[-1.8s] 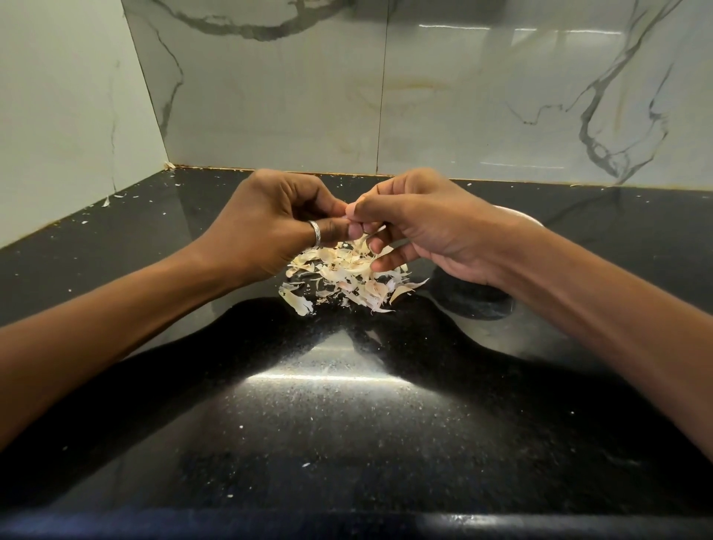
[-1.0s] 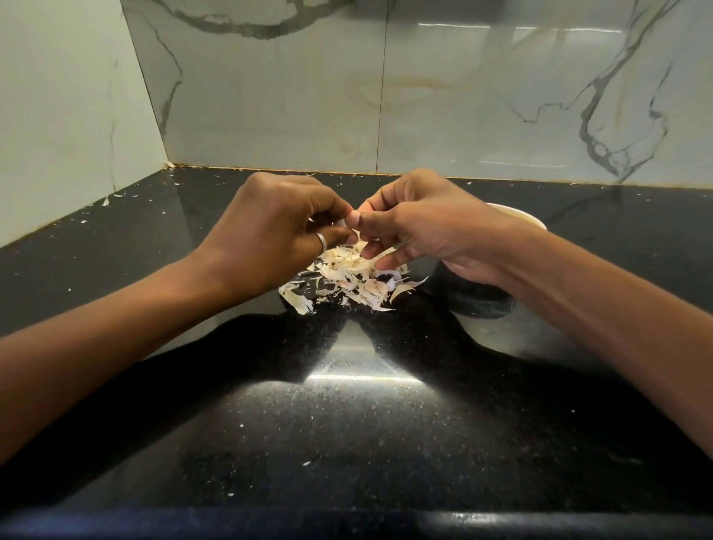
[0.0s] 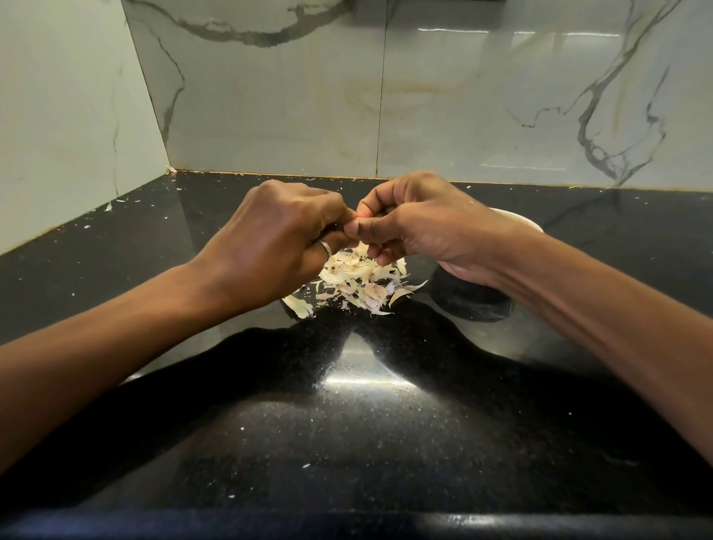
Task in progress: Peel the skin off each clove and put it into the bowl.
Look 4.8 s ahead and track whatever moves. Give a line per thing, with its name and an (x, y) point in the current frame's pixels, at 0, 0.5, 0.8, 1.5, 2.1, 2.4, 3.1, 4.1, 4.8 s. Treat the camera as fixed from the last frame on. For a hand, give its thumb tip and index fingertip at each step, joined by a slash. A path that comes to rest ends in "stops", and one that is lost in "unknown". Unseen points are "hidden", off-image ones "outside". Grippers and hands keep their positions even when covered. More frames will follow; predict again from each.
garlic clove: (351, 225) (344, 217) (343, 207) (344, 211) (342, 211) (342, 212) (347, 218) (349, 212) (348, 210)
left hand: (353, 231)/(348, 228) (349, 224)/(345, 212) (350, 212)/(352, 192) (339, 217)/(354, 186) (346, 222)/(356, 197) (343, 219)/(370, 213) (344, 228)/(363, 238) (352, 220)/(366, 223) (352, 216)/(367, 223)
right hand: (347, 233)/(358, 232) (351, 216)/(354, 229) (345, 211)/(342, 217) (341, 217)/(343, 211) (343, 213)/(345, 214) (349, 208)/(345, 220) (347, 211)/(353, 228) (350, 206)/(354, 217) (358, 199)/(355, 211)

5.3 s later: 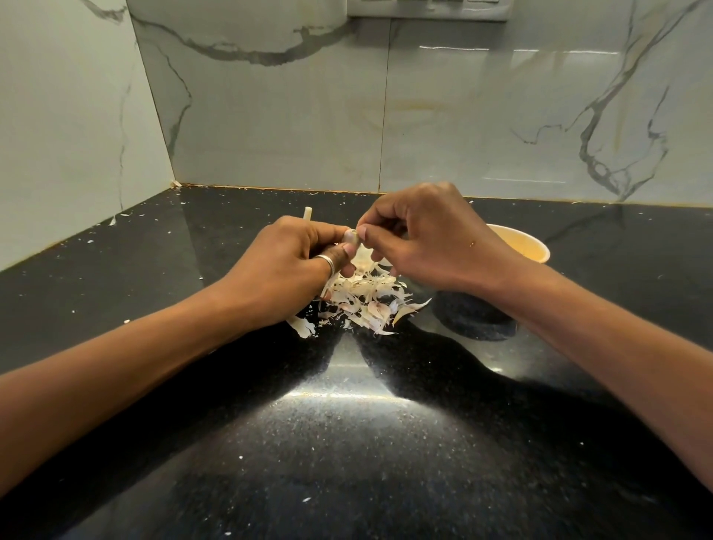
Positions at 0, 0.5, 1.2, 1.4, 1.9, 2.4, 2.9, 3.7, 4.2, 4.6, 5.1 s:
garlic clove: (351, 237) (354, 241) (354, 233) (354, 233) (351, 236) (355, 226) (357, 205) (351, 212) (354, 220) (339, 201) (337, 200)
left hand: (354, 241)/(361, 268) (356, 246)/(358, 278) (358, 236)/(370, 249) (360, 242)/(371, 238) (362, 249)/(352, 220) (363, 236)/(361, 217) (359, 219)/(359, 195) (356, 225)/(356, 200) (361, 234)/(360, 212) (348, 212)/(344, 189) (347, 211)/(338, 188)
right hand: (366, 229)/(361, 242) (363, 232)/(363, 248) (361, 226)/(361, 239) (365, 224)/(360, 236) (360, 223)/(361, 234) (359, 221)/(365, 238) (369, 225)/(374, 243) (364, 207)/(361, 219) (362, 215)/(366, 230) (372, 233)/(372, 250) (345, 216)/(351, 238)

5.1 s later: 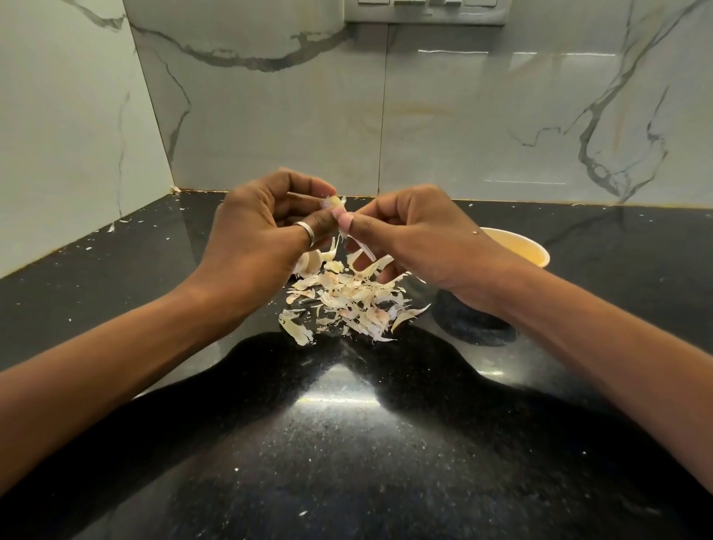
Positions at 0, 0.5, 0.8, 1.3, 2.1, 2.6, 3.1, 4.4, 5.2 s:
garlic clove: (334, 206) (340, 221) (345, 221) (344, 224) (349, 224) (358, 218) (357, 222) (357, 230) (349, 231)
left hand: (344, 217)/(335, 194) (336, 215)/(332, 208) (339, 214)/(334, 208) (343, 220)/(338, 212) (346, 241)/(351, 205) (343, 236)/(345, 219) (347, 237)/(351, 232) (336, 220)/(322, 235) (349, 230)/(341, 252)
right hand: (342, 222)/(349, 244) (351, 235)/(351, 247) (359, 232)/(358, 246) (371, 223)/(359, 227) (349, 228)/(348, 225) (362, 217)/(357, 217) (355, 223)/(359, 222) (359, 228)/(346, 228) (347, 239)/(343, 227)

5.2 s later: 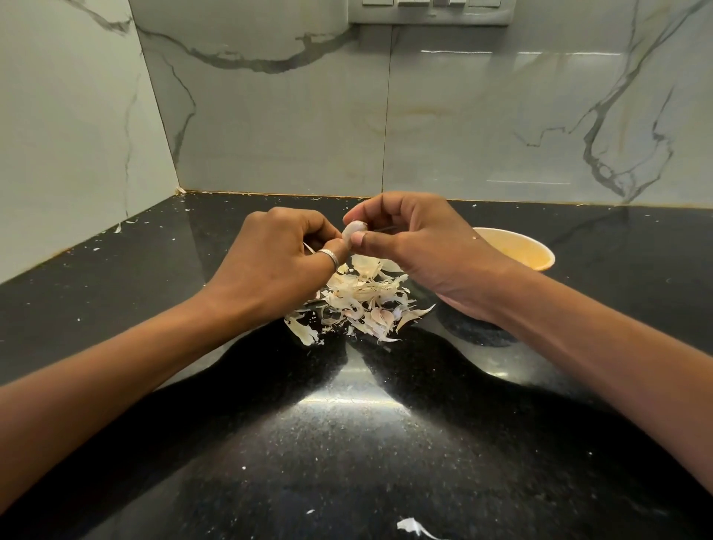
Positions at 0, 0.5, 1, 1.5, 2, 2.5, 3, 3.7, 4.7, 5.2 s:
left hand: (354, 231)/(346, 252) (352, 233)/(341, 257) (340, 233)/(341, 247) (351, 235)/(351, 243) (347, 233)/(346, 249) (356, 244)/(343, 256) (345, 234)/(342, 236) (355, 237)/(343, 241) (351, 227)/(348, 234) (330, 222)/(329, 235)
right hand: (352, 239)/(348, 228) (353, 244)/(346, 231) (365, 237)/(349, 217) (362, 235)/(356, 223) (350, 251)/(352, 237) (352, 257)/(350, 245) (357, 247)/(354, 239) (349, 255)/(349, 245) (354, 233)/(349, 230) (361, 238)/(349, 237)

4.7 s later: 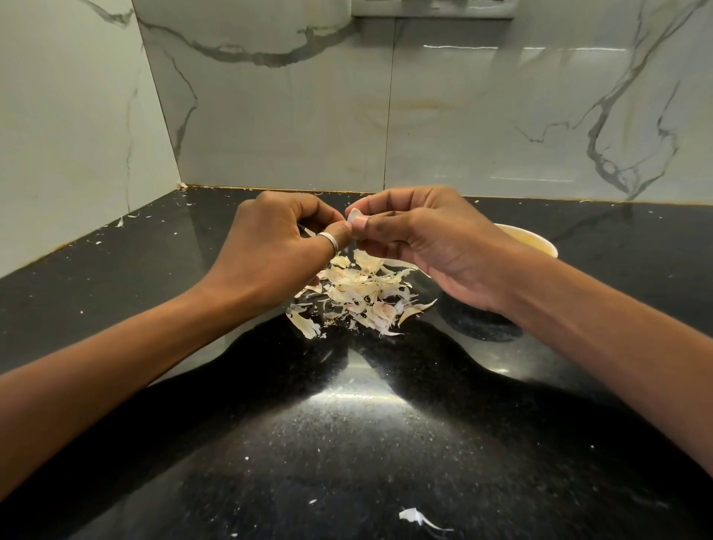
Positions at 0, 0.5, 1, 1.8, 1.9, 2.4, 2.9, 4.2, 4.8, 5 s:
garlic clove: (355, 217) (361, 230) (365, 231) (360, 216) (362, 218) (361, 237) (357, 243) (353, 240) (356, 234) (366, 219)
left hand: (354, 220)/(350, 227) (332, 216)/(331, 229) (364, 241)/(361, 226) (360, 232)/(352, 227) (356, 227)/(352, 223) (358, 229)/(355, 231) (351, 236)/(347, 240) (337, 234)/(345, 249) (335, 230)/(341, 247) (329, 226)/(333, 248)
right hand: (356, 226)/(352, 224) (364, 232)/(352, 230) (363, 242)/(364, 232) (361, 233)/(353, 215) (358, 235)/(360, 220) (353, 249)/(357, 235) (354, 250)/(350, 245) (354, 248)/(341, 242) (356, 241)/(350, 237) (369, 218)/(361, 218)

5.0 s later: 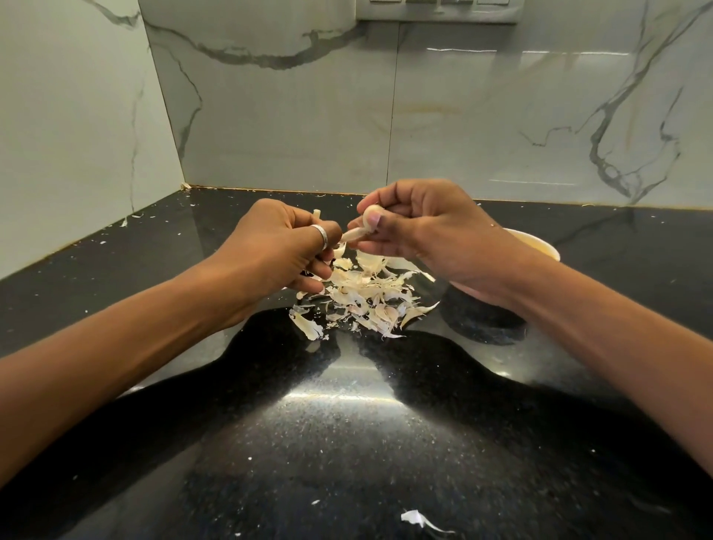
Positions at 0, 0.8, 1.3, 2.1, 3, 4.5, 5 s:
garlic clove: (369, 222) (377, 201) (365, 220) (384, 209) (363, 218) (355, 237) (357, 239)
left hand: (332, 228)/(336, 251) (352, 246)/(339, 254) (361, 239)/(351, 231) (368, 256)/(346, 256) (362, 232)/(362, 224) (342, 230)/(350, 235) (338, 229)/(346, 247)
right hand: (372, 221)/(364, 220) (383, 191)/(371, 198) (368, 208)/(359, 221) (378, 193)/(386, 208) (363, 233)/(361, 221) (354, 245)/(347, 228) (355, 247)/(350, 232)

